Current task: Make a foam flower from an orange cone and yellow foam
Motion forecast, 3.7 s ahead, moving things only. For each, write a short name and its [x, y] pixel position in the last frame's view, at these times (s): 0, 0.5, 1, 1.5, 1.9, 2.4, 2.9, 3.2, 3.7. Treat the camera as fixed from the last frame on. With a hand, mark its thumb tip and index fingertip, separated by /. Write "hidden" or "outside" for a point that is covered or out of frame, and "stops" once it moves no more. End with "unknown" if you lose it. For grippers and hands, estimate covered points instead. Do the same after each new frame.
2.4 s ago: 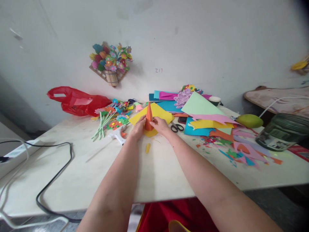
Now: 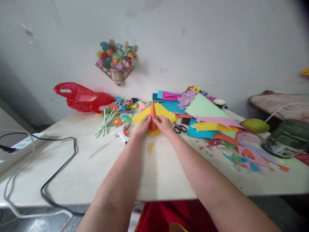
right hand: [153, 119]/[155, 120] [152, 121]/[154, 120] [154, 117]/[155, 119] [162, 117]/[163, 121] [159, 121]/[160, 115] [153, 121]/[154, 116] [152, 121]/[153, 116] [151, 121]/[152, 116] [152, 119]/[155, 114]

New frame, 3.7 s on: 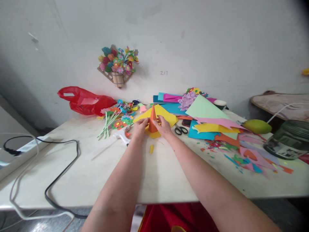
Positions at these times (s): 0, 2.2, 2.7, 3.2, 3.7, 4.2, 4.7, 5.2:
orange foam cone: [153, 121] [152, 121] [152, 121] [153, 121] [153, 120] [145, 121] [142, 122] [143, 123]
white hot glue gun: [122, 134] [127, 111] [166, 86] [176, 111] [173, 116] [175, 113] [170, 115] [165, 117]
left hand: [149, 118]/[150, 119] [30, 100]/[54, 101] [134, 108]/[135, 112] [156, 119]/[151, 115] [158, 119]/[153, 118] [143, 114]/[143, 116] [133, 114]/[140, 116] [135, 114]/[142, 116]
right hand: [153, 121]/[156, 116] [129, 119]/[130, 117] [154, 95]/[156, 94] [172, 120]/[173, 118] [168, 121]/[171, 123] [168, 117]/[170, 121] [165, 119]/[166, 125] [159, 123]/[165, 128]

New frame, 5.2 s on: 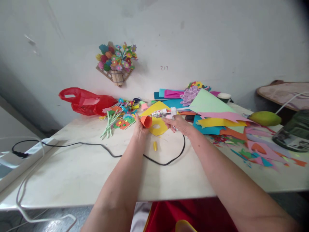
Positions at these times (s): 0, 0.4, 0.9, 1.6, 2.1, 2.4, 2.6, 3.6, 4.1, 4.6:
white hot glue gun: [168, 113] [166, 113] [166, 114] [163, 115] stops
right hand: [162, 119]/[167, 125] [161, 120]/[167, 125] [160, 120]/[167, 125] [159, 122]/[164, 126] [158, 124]/[165, 127] [158, 125]/[165, 128] [158, 122]/[165, 127] [158, 124]/[165, 129] stops

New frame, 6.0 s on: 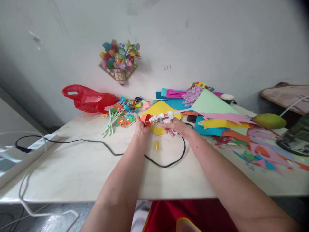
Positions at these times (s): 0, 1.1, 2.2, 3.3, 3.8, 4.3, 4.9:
right hand: [159, 125]/[165, 129] [160, 126]/[167, 130] [162, 125]/[170, 131] [162, 126]/[169, 130] [163, 124]/[170, 129] stops

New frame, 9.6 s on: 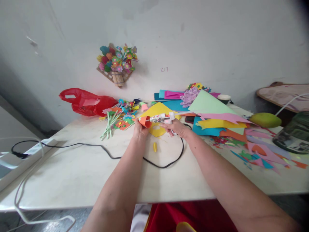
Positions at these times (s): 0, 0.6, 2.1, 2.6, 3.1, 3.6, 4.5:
orange foam cone: [145, 121] [141, 120] [147, 111] [144, 108] [145, 114] stops
left hand: [138, 117]/[144, 115] [133, 114]/[137, 115] [149, 104]/[147, 105] [145, 100]/[141, 101] [142, 106]/[142, 110] [140, 107]/[141, 112] [140, 107]/[141, 112]
right hand: [160, 126]/[166, 130] [164, 123]/[170, 125] [162, 121]/[168, 124] [161, 121]/[167, 124] [159, 122]/[166, 125] [160, 122]/[166, 126] [161, 124]/[169, 126]

